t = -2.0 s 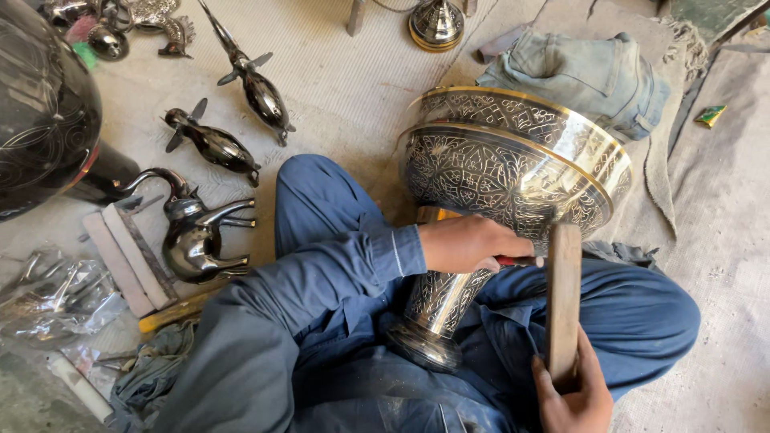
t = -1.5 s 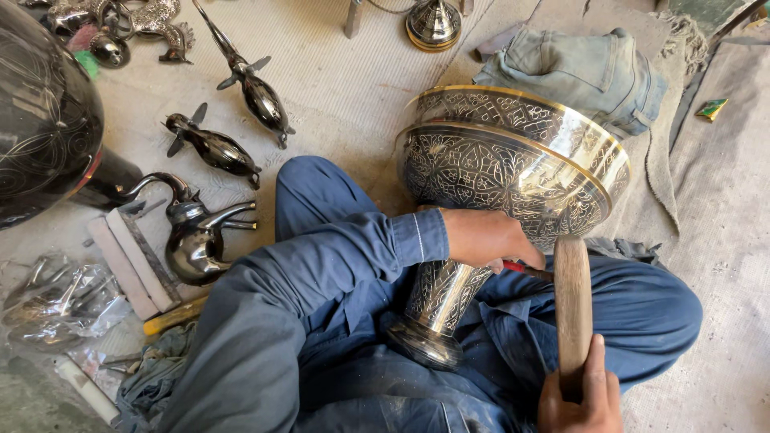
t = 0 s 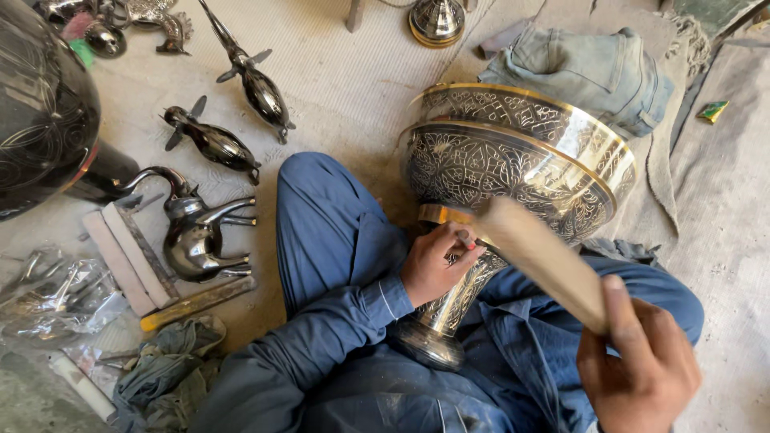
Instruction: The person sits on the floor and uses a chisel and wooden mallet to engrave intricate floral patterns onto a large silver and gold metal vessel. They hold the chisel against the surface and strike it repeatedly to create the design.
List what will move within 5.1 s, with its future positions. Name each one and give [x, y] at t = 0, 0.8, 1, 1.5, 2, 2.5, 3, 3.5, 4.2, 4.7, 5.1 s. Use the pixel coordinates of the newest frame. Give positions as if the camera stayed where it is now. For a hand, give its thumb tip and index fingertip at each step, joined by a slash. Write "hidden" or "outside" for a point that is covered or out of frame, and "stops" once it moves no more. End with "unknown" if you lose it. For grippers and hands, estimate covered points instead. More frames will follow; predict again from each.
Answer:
flat wooden mallet stick: [559, 274] [557, 274] [572, 269] [609, 294] [609, 321] [605, 316] [565, 304] [576, 291] [577, 298] [607, 315] [607, 284]
small red-handled chisel: [467, 242] [476, 245] [492, 241] [522, 251] [523, 265] [524, 267] [516, 270] [501, 245] [516, 254] [508, 246] [496, 235]
left hand: [481, 253]/[471, 240] [489, 254]/[484, 237] [498, 255]/[500, 230] [507, 270]/[530, 246] [500, 280]/[532, 266] [501, 274]/[528, 267] [493, 277]/[524, 270] [496, 260]/[519, 231] [502, 271]/[531, 250] [504, 264]/[520, 247] [494, 254]/[507, 220]
right hand: [603, 314]/[598, 278] [624, 311]/[596, 261] [631, 331]/[620, 277] [599, 352]/[635, 315] [559, 357]/[618, 334] [556, 363]/[599, 329] [547, 359]/[592, 326] [551, 342]/[599, 310] [572, 356]/[612, 319] [564, 347]/[617, 327] [583, 330]/[638, 298]

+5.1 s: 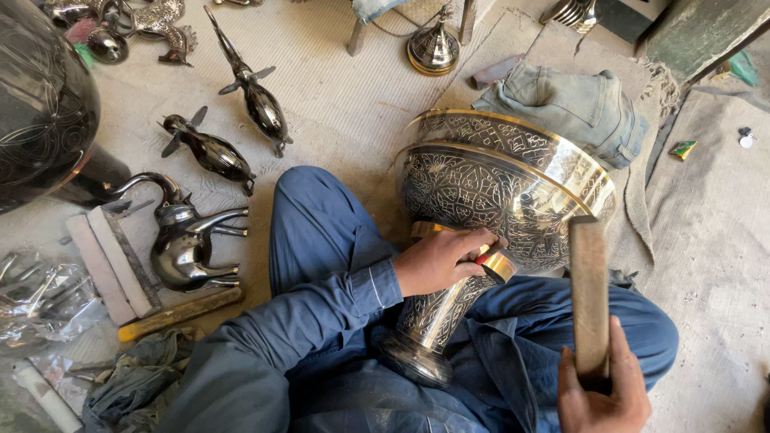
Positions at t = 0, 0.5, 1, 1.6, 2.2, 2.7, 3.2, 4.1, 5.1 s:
flat wooden mallet stick: [590, 306] [572, 302] [585, 307] [547, 310] [587, 307] [602, 337] [600, 340] [600, 324] [571, 321]
small red-handled chisel: [485, 255] [494, 262] [472, 254] [452, 270] [499, 261] [508, 271] [514, 278] [505, 269] [508, 275]
left hand: [483, 273]/[495, 241] [488, 276]/[509, 247] [480, 269]/[477, 243] [474, 271]/[471, 249] [495, 272]/[511, 250] [499, 285]/[528, 263] [497, 292]/[521, 275] [496, 288]/[524, 262] [498, 287]/[522, 272]
right hand: [567, 351]/[618, 320] [594, 364]/[609, 316] [570, 354]/[615, 323] [589, 343]/[576, 306] [605, 368]/[622, 323] [577, 377]/[622, 358] [578, 389]/[614, 360] [583, 380]/[619, 341] [581, 381]/[612, 344]

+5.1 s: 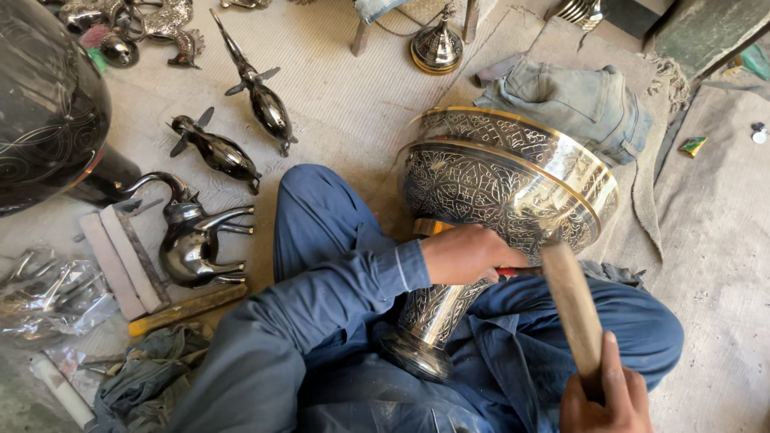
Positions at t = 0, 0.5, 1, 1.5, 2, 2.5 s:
flat wooden mallet stick: [575, 319] [580, 319] [555, 267] [556, 312] [567, 325] [569, 308]
small red-handled chisel: [510, 272] [465, 255] [456, 256] hidden hidden hidden
left hand: [501, 284]/[525, 269] [474, 269]/[475, 246] [467, 269]/[459, 254] [453, 279]/[449, 264] [454, 280]/[447, 267] [459, 272]/[450, 260]
right hand: [586, 380]/[617, 342] [571, 365]/[608, 332] [589, 306]/[582, 261] [545, 311]/[502, 269] [548, 314]/[509, 271] [560, 301]/[521, 261]

